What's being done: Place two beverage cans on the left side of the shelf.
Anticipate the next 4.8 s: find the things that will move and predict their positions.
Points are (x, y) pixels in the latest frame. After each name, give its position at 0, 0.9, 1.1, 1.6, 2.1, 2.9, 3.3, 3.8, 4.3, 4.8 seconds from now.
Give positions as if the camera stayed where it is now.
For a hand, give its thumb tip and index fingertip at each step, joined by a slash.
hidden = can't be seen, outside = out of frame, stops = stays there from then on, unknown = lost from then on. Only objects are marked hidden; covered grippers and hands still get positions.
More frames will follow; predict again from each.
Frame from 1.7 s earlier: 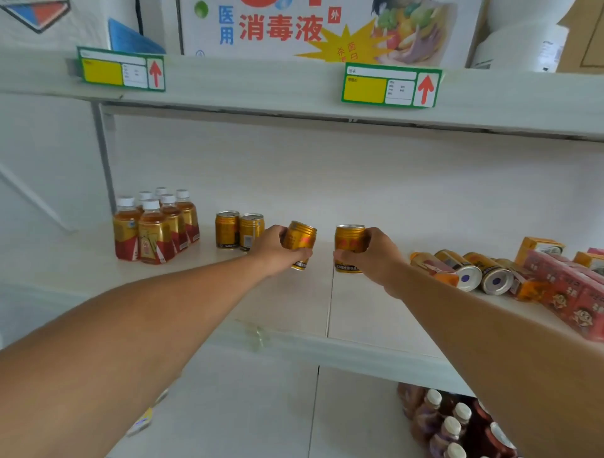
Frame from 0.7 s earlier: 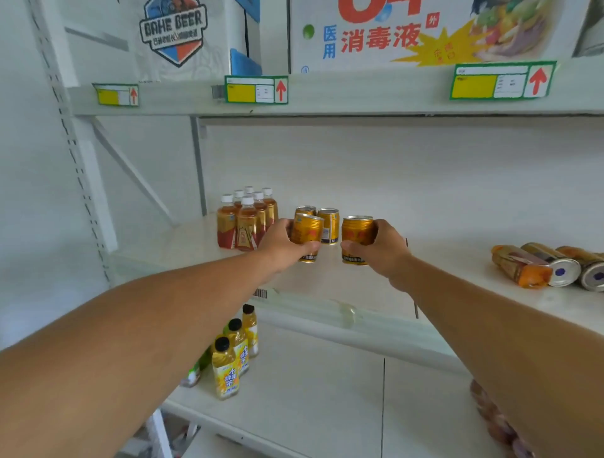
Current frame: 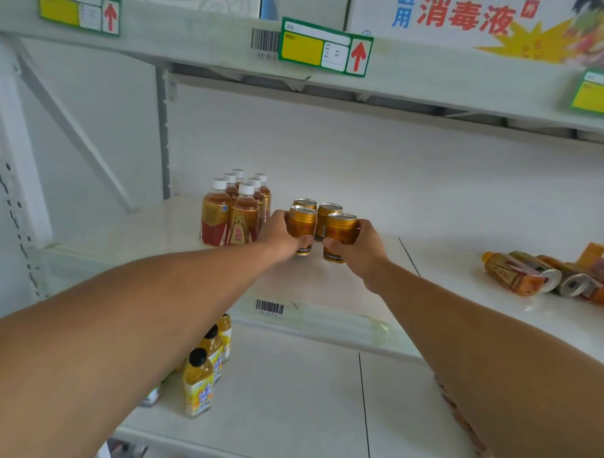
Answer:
gold beverage can: (340, 237) (327, 231) stops
gold beverage can: (566, 277) (566, 277) (566, 277) (566, 277) (566, 277) (566, 277) (566, 277) (566, 277) (566, 277) (551, 283)
left hand: (314, 237)/(293, 217) (307, 236)/(293, 221) (307, 236)/(295, 219) (310, 239)/(283, 207) (305, 236)/(284, 216) (408, 280)/(381, 246) (485, 301)/(445, 266) (581, 292)/(535, 268) (578, 267)/(541, 252) (551, 259)/(534, 268)
right hand: (325, 238)/(346, 224) (315, 237)/(331, 223) (314, 236)/(333, 220) (312, 237)/(335, 221) (334, 252)/(356, 225) (436, 293)/(451, 265) (533, 321)/(547, 292) outside (589, 273)/(576, 264) (561, 269)/(548, 266)

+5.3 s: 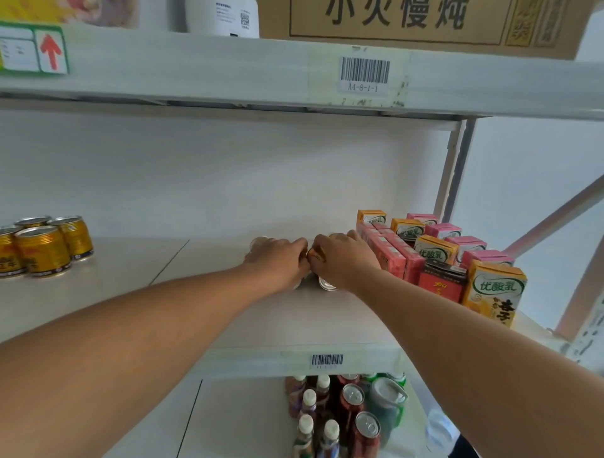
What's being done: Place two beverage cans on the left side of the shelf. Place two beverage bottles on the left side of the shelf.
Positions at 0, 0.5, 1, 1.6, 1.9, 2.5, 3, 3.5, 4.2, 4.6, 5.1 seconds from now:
gold beverage can: (295, 276) (269, 289) (227, 280) (51, 268) outside outside outside outside outside stops
gold beverage can: (324, 268) (331, 283) (307, 274) (157, 263) (101, 266) (53, 273) (16, 272) (15, 267) (23, 261) (27, 260) (18, 262)
left hand: (301, 255)/(297, 258) (290, 285)/(272, 272) (237, 294)/(223, 286) (62, 275)/(50, 258) outside outside outside outside outside outside outside
right hand: (315, 254)/(319, 251) (319, 276)/(333, 270) (286, 278)/(321, 262) (126, 266)/(175, 233) (71, 276)/(113, 246) (19, 279)/(72, 247) outside/(34, 246) outside/(30, 246) outside/(36, 254) outside/(43, 247) outside/(75, 245)

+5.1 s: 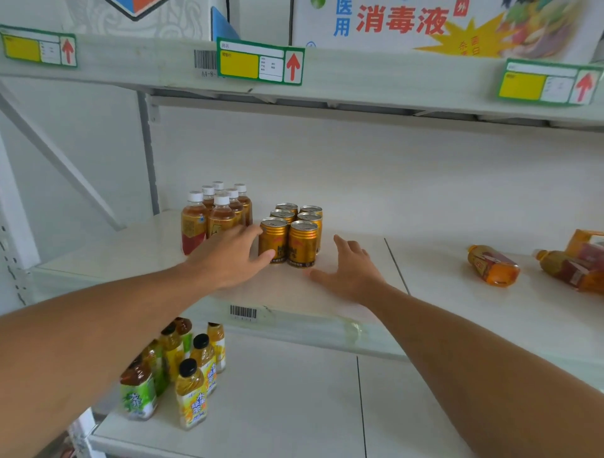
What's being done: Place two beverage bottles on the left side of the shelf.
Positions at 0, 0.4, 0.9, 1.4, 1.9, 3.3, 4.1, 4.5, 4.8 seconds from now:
amber tea bottle with white cap: (492, 265) (492, 265) (492, 265) (492, 265) (498, 263) (465, 251) (369, 272) (294, 275) (216, 276)
amber tea bottle with white cap: (569, 270) (569, 270) (569, 270) (569, 270) (542, 261) (518, 261) (413, 255) (350, 252) (297, 257)
left hand: (274, 248)/(260, 229) (302, 254)/(281, 230) (487, 281)/(443, 249) (576, 290)/(539, 268) (537, 271)/(505, 254) (479, 256)/(463, 252) (404, 286)/(379, 265) (320, 293)/(294, 264) (233, 290)/(204, 264)
right hand: (307, 268)/(338, 234) (358, 276)/(383, 245) (556, 309)/(562, 269) (599, 313)/(599, 279) (557, 269)/(570, 264) (537, 263)/(551, 260) (461, 273)/(457, 244) (378, 269)/(382, 241) (300, 275)/(311, 247)

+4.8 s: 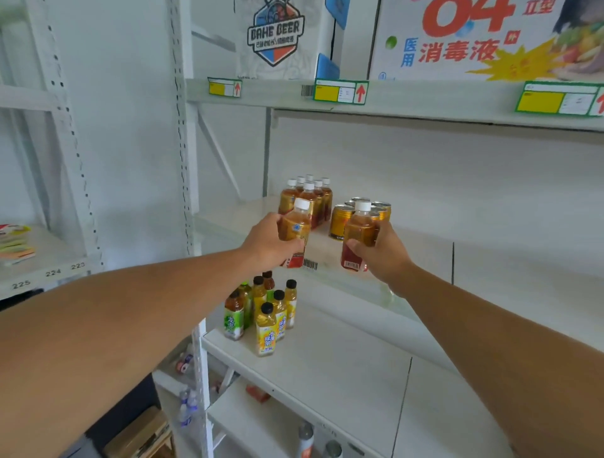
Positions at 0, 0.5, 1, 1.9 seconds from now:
amber tea bottle with white cap: (295, 233) (270, 218) (273, 213) (282, 210)
amber tea bottle with white cap: (359, 237) (328, 226) (308, 218) (301, 213)
left hand: (304, 240)/(289, 222) (277, 222)/(268, 209) (274, 217)/(271, 204) (275, 217)/(281, 213)
right hand: (352, 240)/(365, 224) (323, 229)/(337, 212) (302, 220)/(317, 206) (292, 215)/(314, 210)

